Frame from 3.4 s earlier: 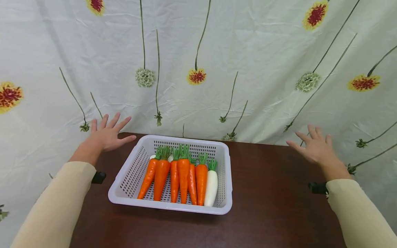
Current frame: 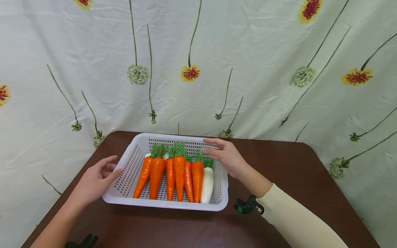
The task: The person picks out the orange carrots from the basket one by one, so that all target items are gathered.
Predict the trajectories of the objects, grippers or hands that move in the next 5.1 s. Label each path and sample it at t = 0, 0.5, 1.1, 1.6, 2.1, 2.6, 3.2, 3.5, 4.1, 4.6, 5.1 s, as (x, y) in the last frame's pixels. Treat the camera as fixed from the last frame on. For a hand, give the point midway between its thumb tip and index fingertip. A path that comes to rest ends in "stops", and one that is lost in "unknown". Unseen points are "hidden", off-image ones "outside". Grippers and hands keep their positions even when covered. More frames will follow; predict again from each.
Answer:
orange carrot with green top: (197, 176) (197, 176) (197, 176) (197, 176) (197, 178) (197, 178) (197, 174) (198, 172) (207, 164) (217, 162) (229, 163)
left hand: (114, 164) (110, 168) (107, 171) (108, 169) (109, 167) stops
right hand: (195, 145) (189, 146) (185, 154) (186, 162) (186, 166) (186, 167) (186, 161) (187, 158) (198, 148) (210, 145) (222, 147)

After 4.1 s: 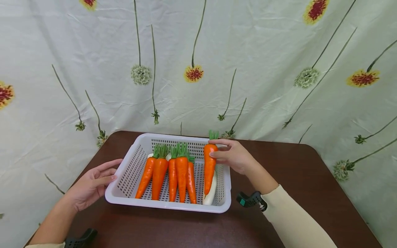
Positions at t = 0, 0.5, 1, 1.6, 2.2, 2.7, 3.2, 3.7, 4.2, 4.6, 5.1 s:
orange carrot with green top: (210, 165) (220, 163) (232, 164) (241, 167) (243, 171) (243, 174) (244, 175) (244, 176) (244, 176) (241, 175) (244, 177)
right hand: (201, 148) (213, 146) (225, 148) (233, 154) (237, 159) (236, 162) stops

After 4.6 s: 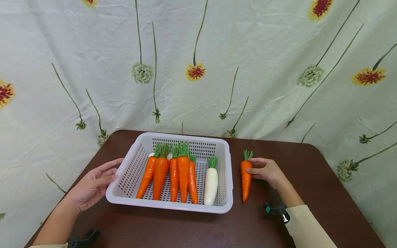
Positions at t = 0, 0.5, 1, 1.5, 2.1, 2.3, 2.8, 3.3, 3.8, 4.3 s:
right hand: (239, 165) (239, 162) (235, 157) (225, 156) (212, 157) (207, 157) (194, 157) (181, 157) (174, 160) (171, 162)

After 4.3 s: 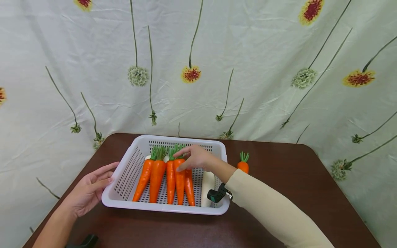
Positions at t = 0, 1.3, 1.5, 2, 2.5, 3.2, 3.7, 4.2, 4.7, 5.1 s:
orange carrot with green top: (180, 176) (182, 175) (182, 175) (183, 173) (188, 168) (197, 163) (205, 161) (213, 162) (222, 161) (230, 160)
right hand: (167, 164) (171, 163) (171, 162) (172, 160) (178, 154) (187, 148) (195, 146) (204, 146) (215, 145) (224, 145)

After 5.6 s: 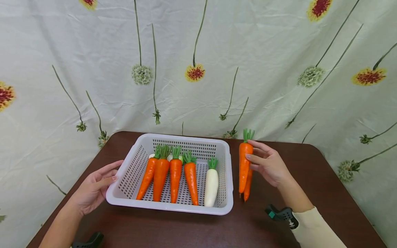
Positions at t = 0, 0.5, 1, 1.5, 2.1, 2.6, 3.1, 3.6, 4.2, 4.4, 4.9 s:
orange carrot with green top: (244, 163) (253, 166) (256, 170) (259, 174) (259, 176) (259, 177) (259, 177) (260, 177) stops
right hand: (238, 148) (247, 151) (249, 156) (253, 161) (253, 164) (251, 165) (250, 165) (251, 165) (251, 164) (251, 161) (243, 160)

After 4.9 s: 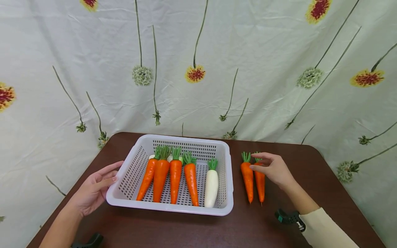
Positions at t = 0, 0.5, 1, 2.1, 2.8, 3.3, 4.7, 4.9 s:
right hand: (243, 161) (230, 162) (218, 161) (195, 162) (184, 162) (180, 162) (179, 170) (179, 171)

